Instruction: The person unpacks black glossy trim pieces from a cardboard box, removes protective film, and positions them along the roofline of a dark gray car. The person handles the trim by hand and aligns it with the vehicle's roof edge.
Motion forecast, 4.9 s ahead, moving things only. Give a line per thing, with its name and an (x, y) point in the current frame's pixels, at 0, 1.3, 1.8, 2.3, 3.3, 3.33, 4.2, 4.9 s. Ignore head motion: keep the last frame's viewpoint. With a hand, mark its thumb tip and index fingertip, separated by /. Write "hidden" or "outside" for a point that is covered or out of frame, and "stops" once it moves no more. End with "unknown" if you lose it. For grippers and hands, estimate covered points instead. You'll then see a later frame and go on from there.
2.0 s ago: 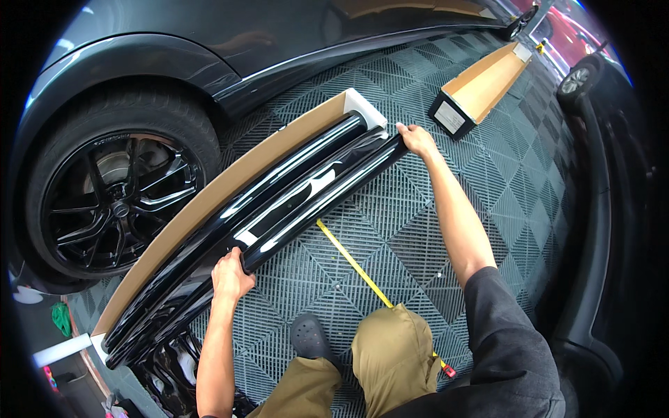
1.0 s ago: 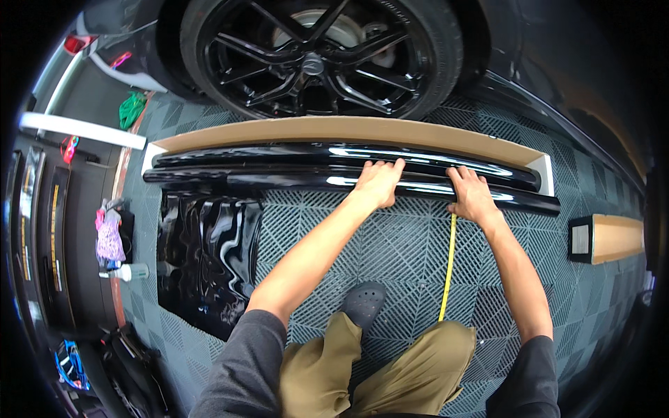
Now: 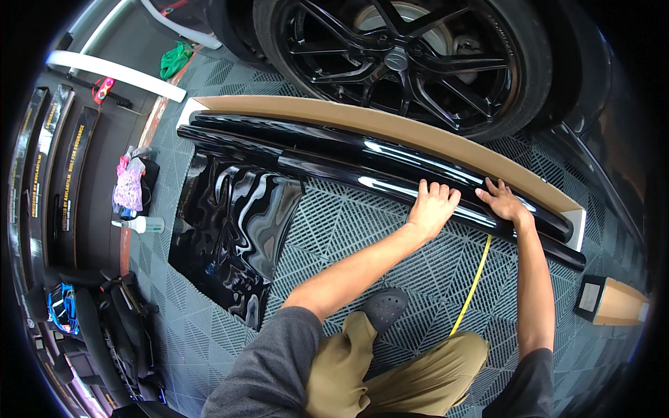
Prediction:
rolled sheet of black tint film: (423, 195) (427, 252) (418, 284) (411, 296) (414, 305) (413, 309) (391, 334) (388, 391)
long supply roll of black tint film: (387, 149) (408, 161) stops
left hand: (442, 206)/(449, 191) (422, 250)/(432, 241) (402, 291)/(414, 280) (390, 305)/(404, 295) (376, 318)/(392, 295) (376, 317)/(391, 294) (359, 366)/(379, 345) (327, 412)/(346, 396)
right hand: (476, 191)/(489, 179) (457, 172)/(478, 161) (463, 167)/(477, 160) (453, 171)/(470, 161) (451, 316)/(448, 320) (448, 313)/(447, 317) (426, 355)/(434, 358) (393, 411)/(401, 415)

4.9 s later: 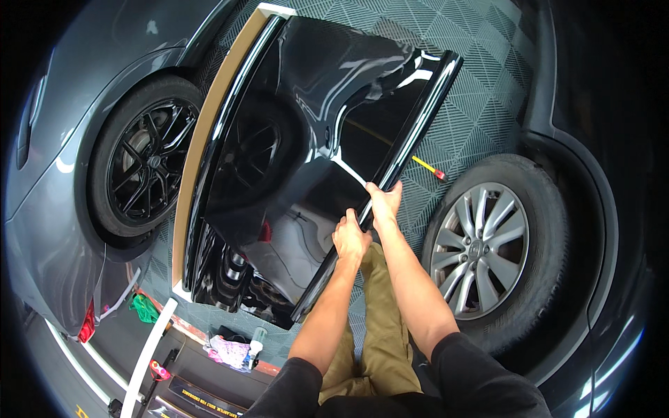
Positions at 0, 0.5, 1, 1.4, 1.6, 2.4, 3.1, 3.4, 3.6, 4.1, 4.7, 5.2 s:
rolled sheet of black tint film: (350, 183) (374, 197) (382, 205) (344, 205) (337, 201) (292, 187) (292, 163) (296, 156) (298, 155) (286, 154) (274, 157) (264, 151)
left hand: (367, 232)/(352, 215) (393, 241)/(381, 227) (405, 244)/(394, 231) (383, 243)/(373, 226) (372, 253)/(368, 226) (337, 238)/(323, 200) (327, 191)/(313, 169) (321, 187)/(308, 171) (319, 182)/(302, 163) (301, 159)/(287, 146) (298, 143)/(279, 133) (285, 142)/(269, 132)
right hand: (367, 182)/(383, 175) (396, 196)/(410, 192) (410, 200)/(427, 197) (417, 201)/(441, 174) (408, 214)/(382, 191) (366, 184)/(343, 172) (351, 145)/(332, 138) (336, 138)/(321, 135) (337, 136)/(324, 133) (317, 126)/(305, 120) (310, 115)/(291, 113) (291, 114)/(279, 114)

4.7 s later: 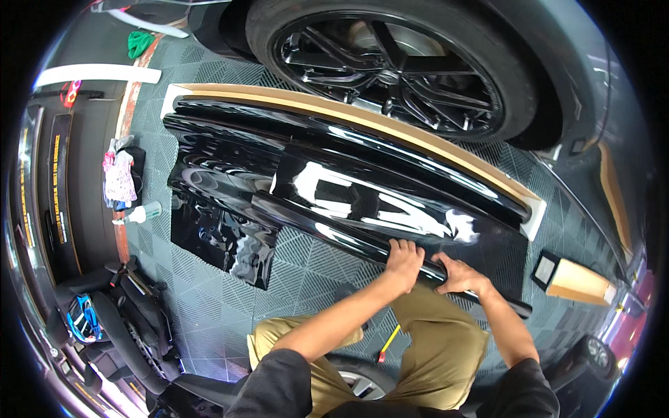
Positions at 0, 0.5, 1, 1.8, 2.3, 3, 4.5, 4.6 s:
rolled sheet of black tint film: (387, 240) (391, 218) (410, 214) (414, 195) (403, 191) (397, 192) (382, 185) (388, 186)
long supply roll of black tint film: (361, 139) (361, 139) (361, 139) (361, 139) (361, 139) (373, 137) (340, 148) (340, 148)
left hand: (407, 275)/(416, 248) (404, 249)/(413, 225) (396, 228)/(405, 205) (402, 200)/(411, 180) (400, 201)/(411, 182) (401, 205)/(414, 190) (412, 209)/(421, 195) (411, 209)/(421, 194)
right hand: (439, 294)/(436, 258) (437, 264)/(434, 238) (431, 243)/(437, 213) (444, 221)/(446, 194) (442, 215)/(448, 188) (454, 166)/(456, 147) (342, 226)/(340, 222) (352, 236)/(351, 230)

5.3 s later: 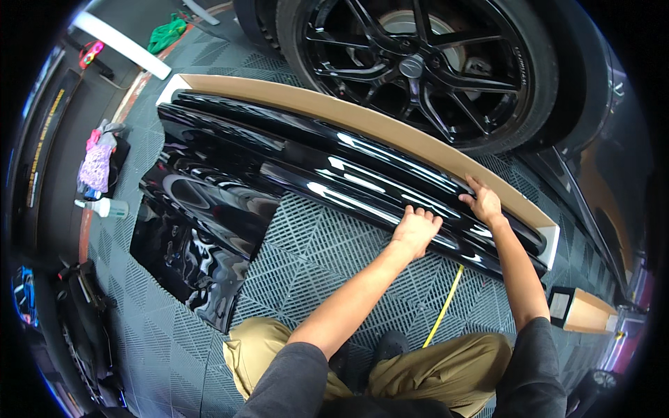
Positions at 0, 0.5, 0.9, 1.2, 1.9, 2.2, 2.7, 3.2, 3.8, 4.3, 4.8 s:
rolled sheet of black tint film: (402, 215) (392, 221) (390, 216) (382, 212) (384, 203) (375, 202) (375, 205) (385, 211) (393, 225) (410, 238) (422, 250)
slim utility knife: (467, 188) (465, 184) (466, 182) (408, 155) (337, 142) (326, 141) (324, 143) (370, 156) (442, 194) (506, 228) (541, 252)
left hand: (417, 242)/(429, 223) (418, 250)/(430, 229) (422, 250)/(435, 230) (426, 246)/(435, 229) (450, 225)/(455, 209) (440, 223)/(444, 207) (432, 220)/(443, 209) (439, 240)/(443, 226) (423, 249)/(434, 236) (414, 249)/(428, 235) (404, 252)/(418, 239)
right hand: (461, 197)/(467, 175) (462, 197)/(463, 175) (465, 196)/(466, 174) (416, 170)/(410, 151) (337, 147)/(338, 143) (328, 147)/(329, 144) (324, 145)/(332, 147) (369, 158)/(372, 156) (443, 200)/(444, 195) (506, 235)/(506, 231) (541, 259)/(539, 253)

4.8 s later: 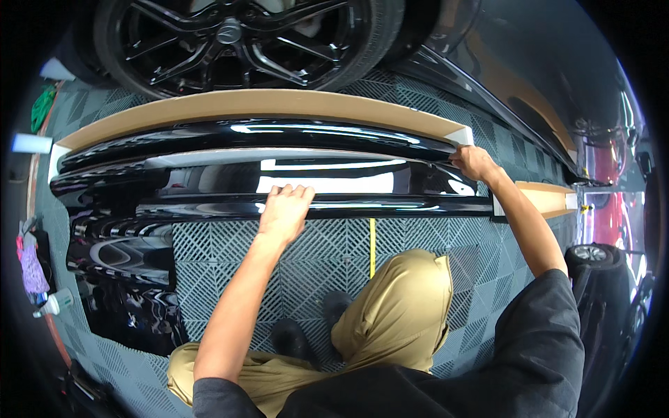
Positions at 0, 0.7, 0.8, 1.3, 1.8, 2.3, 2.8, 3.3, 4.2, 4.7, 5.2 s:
rolled sheet of black tint film: (314, 204) (316, 219) (334, 218) (499, 344) hidden hidden hidden hidden hidden hidden hidden
slim utility knife: (454, 157) (520, 184) (533, 195) (545, 323) hidden hidden hidden hidden hidden hidden hidden
left hand: (295, 213)/(304, 194) (291, 234)/(290, 209) (301, 239)/(298, 213) outside unknown
right hand: (456, 163)/(452, 158) (520, 186)/(522, 187) (533, 205)/(534, 201) (542, 345)/(538, 333) unknown

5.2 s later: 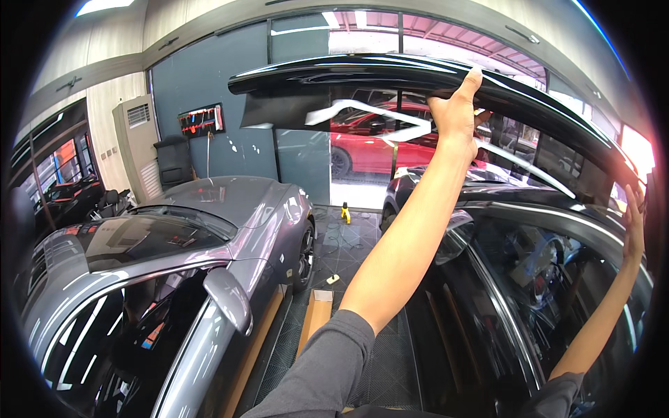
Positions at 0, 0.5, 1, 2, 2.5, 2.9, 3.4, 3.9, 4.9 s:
rolled sheet of black tint film: (460, 104) (419, 96) (413, 100) (406, 93) (391, 91) (383, 88) (399, 88) (406, 94) (413, 114)
slim utility knife: hidden hidden hidden (485, 93) (442, 146) (402, 197) (414, 168) (448, 138) (457, 150)
left hand: (475, 73)/(472, 80) (420, 72)/(425, 80) (416, 89)/(413, 90) (391, 85)/(390, 85) (372, 82)/(372, 84) (365, 77)/(365, 79) (385, 72)/(387, 72) (397, 74)/(400, 73) (414, 97)/(406, 101)
right hand: (631, 195)/(630, 181) (571, 124)/(574, 118) (539, 113)/(547, 117) (471, 95)/(481, 95) (432, 145)/(434, 147) (392, 196)/(393, 199) (404, 167)/(405, 168) (448, 130)/(452, 129) (449, 144)/(449, 150)

